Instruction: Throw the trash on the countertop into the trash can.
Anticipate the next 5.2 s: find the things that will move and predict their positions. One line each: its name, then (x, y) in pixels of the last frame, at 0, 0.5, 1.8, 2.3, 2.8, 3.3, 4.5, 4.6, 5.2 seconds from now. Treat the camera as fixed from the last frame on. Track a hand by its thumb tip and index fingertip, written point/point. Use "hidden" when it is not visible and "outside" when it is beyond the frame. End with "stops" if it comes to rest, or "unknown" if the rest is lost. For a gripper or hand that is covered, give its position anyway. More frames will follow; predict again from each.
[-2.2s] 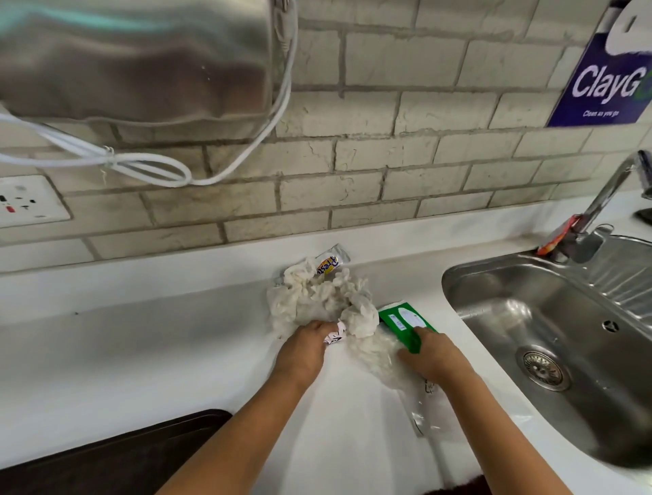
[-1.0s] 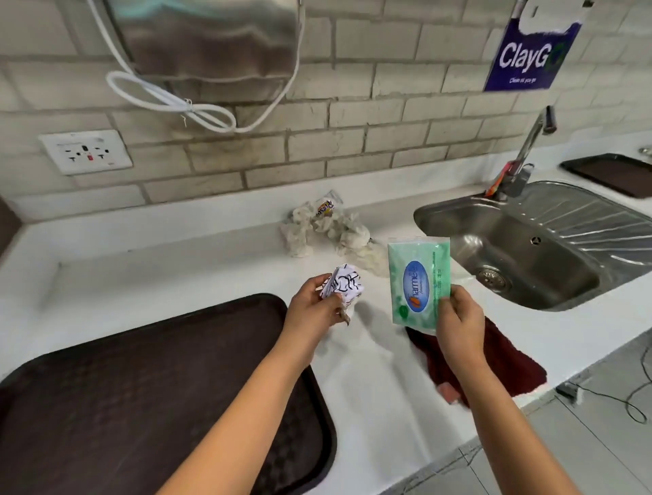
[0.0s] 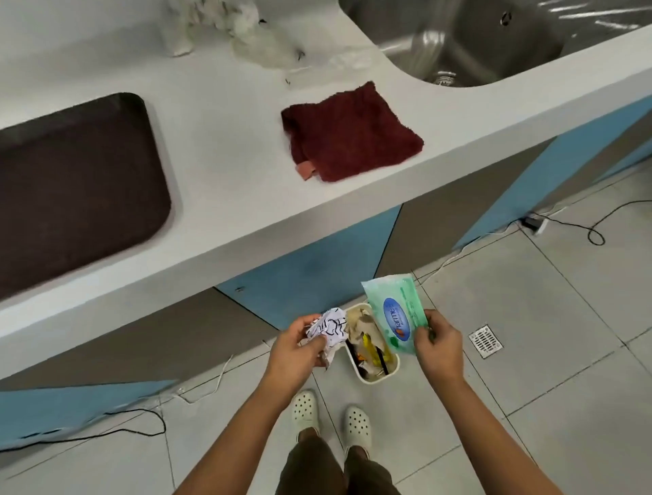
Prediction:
crumpled white paper with black print: (329, 328) (348, 334) (344, 331) (345, 323) (350, 326) stops
green tissue packet: (395, 311) (384, 340) (371, 341) (371, 338) (374, 342) stops
crumpled yellowish translucent plastic: (265, 46) (265, 46) (265, 46) (265, 46) (265, 46) (265, 46) (265, 46) (265, 46) (280, 48)
left hand: (322, 336)/(325, 317) (345, 337)/(347, 324) (358, 349)/(360, 326) (359, 345)/(364, 328) (359, 338)/(364, 330) (351, 282)/(357, 266) (157, 86)/(171, 78) (168, 82)/(182, 74) (266, 52)/(264, 35)
right hand: (418, 328)/(409, 318) (397, 355)/(391, 343) (359, 351)/(365, 335) (365, 349)/(371, 332) (385, 357)/(378, 349) (382, 275)/(370, 261) (280, 76)/(283, 65) (279, 51)/(290, 42) (309, 70)/(320, 38)

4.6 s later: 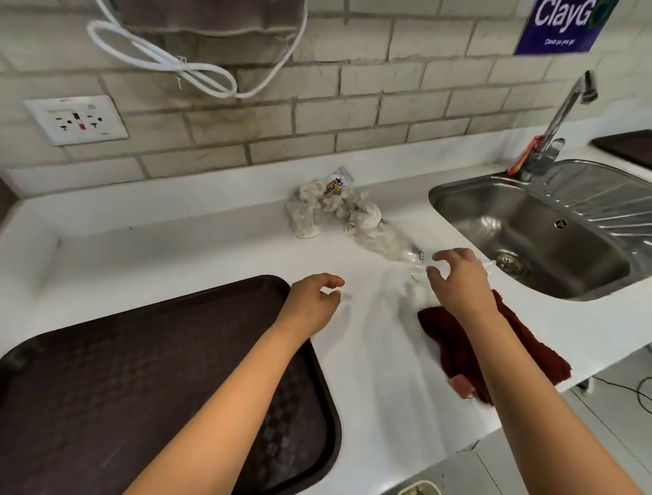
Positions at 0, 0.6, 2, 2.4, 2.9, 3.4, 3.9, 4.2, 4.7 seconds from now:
crumpled yellowish translucent plastic: (387, 242) (397, 242) (370, 241) (356, 272) (393, 373) outside outside outside outside
clear plastic bag: (426, 272) (426, 272) (431, 253) (438, 323) (501, 464) outside outside outside outside
left hand: (336, 289)/(344, 280) (389, 247)/(383, 230) (363, 257)/(369, 252) (357, 290)/(364, 280) (397, 409)/(413, 397) outside outside outside outside
right hand: (430, 268)/(434, 258) (423, 263)/(430, 237) (461, 251)/(471, 254) (449, 302)/(462, 291) (517, 478)/(527, 458) outside outside outside outside

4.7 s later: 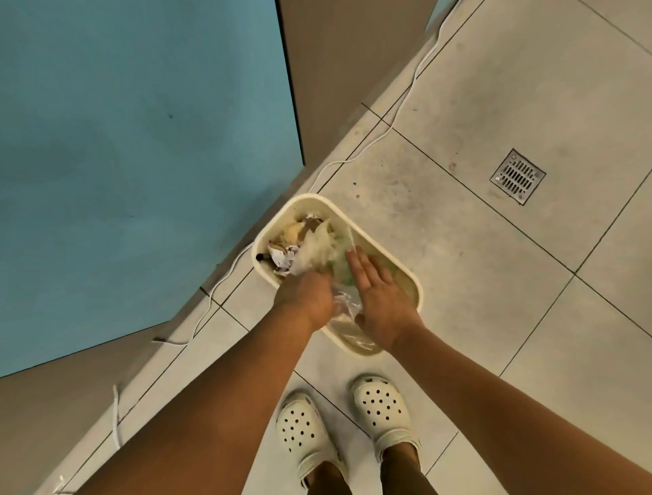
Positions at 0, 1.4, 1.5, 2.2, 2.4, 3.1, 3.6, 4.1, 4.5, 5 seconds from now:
clear plastic bag: (348, 296) (326, 279) (333, 281) (363, 286) stops
left hand: (334, 291)/(330, 277) (310, 271)/(317, 247) (304, 278)/(311, 252) (269, 355)/(274, 280) outside/(240, 367) unknown
right hand: (350, 306)/(350, 244) (332, 288)/(343, 239) (343, 289)/(355, 241) (416, 405)/(390, 349) (481, 482)/(417, 393) unknown

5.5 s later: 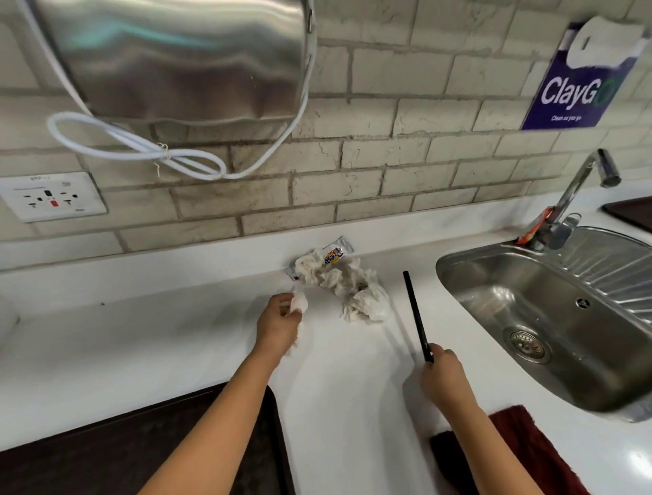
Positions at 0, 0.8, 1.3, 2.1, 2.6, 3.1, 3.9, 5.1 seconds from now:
black straw: (418, 315) (440, 432) outside outside outside outside outside hidden
crumpled white tissue: (297, 306) (349, 444) outside outside outside outside outside outside
left hand: (295, 310)/(293, 297) (348, 448)/(347, 409) outside outside outside outside outside outside
right hand: (435, 364)/(425, 352) outside outside outside outside outside outside outside

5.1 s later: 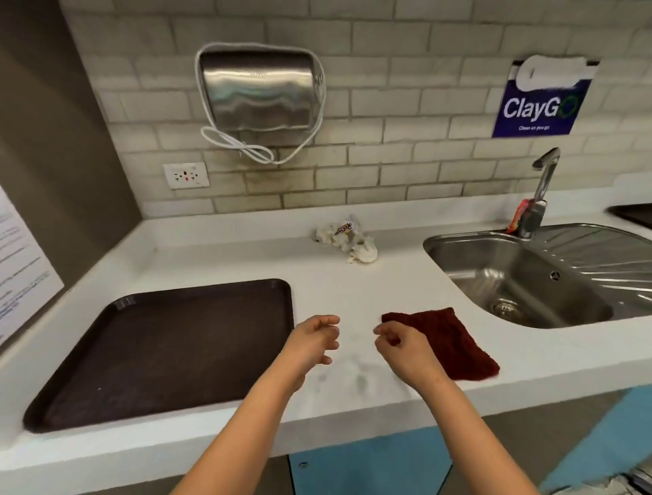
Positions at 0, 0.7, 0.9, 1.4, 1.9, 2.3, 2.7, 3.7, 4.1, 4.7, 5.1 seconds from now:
small crumpled white tissue: (326, 234) (326, 234) (326, 234) (326, 234) (330, 232) (311, 225) (323, 240) (359, 453) outside outside outside
crumpled white tissue wad: (364, 251) (364, 251) (364, 251) (364, 251) (354, 261) (361, 250) (367, 247) (405, 475) outside outside outside
left hand: (331, 325)/(337, 317) (275, 263)/(281, 256) (290, 255)/(295, 249) (319, 243)/(322, 232) (324, 237)/(330, 225) (309, 224)/(310, 221) (318, 246)/(322, 238) (344, 460)/(354, 445) outside outside outside
right hand: (377, 336)/(369, 330) (343, 290)/(341, 284) (355, 278)/(353, 273) (356, 256)/(358, 243) (364, 265)/(361, 264) (367, 255)/(366, 251) (367, 252)/(367, 249) (399, 486)/(401, 487) outside outside outside

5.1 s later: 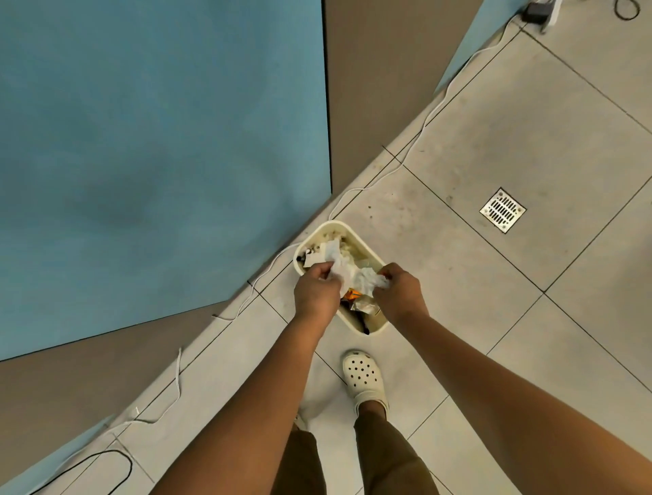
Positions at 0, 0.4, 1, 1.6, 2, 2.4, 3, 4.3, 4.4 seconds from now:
small crumpled white tissue: (336, 262) (355, 252) (355, 252) (355, 252) hidden hidden hidden hidden hidden
crumpled white tissue wad: (370, 280) (356, 276) (356, 276) (356, 276) hidden hidden hidden hidden hidden
left hand: (335, 278)/(334, 265) (340, 305)/(337, 287) (295, 334)/(302, 307) unknown
right hand: (382, 290)/(377, 277) (376, 312)/(376, 297) (360, 338)/(350, 328) unknown

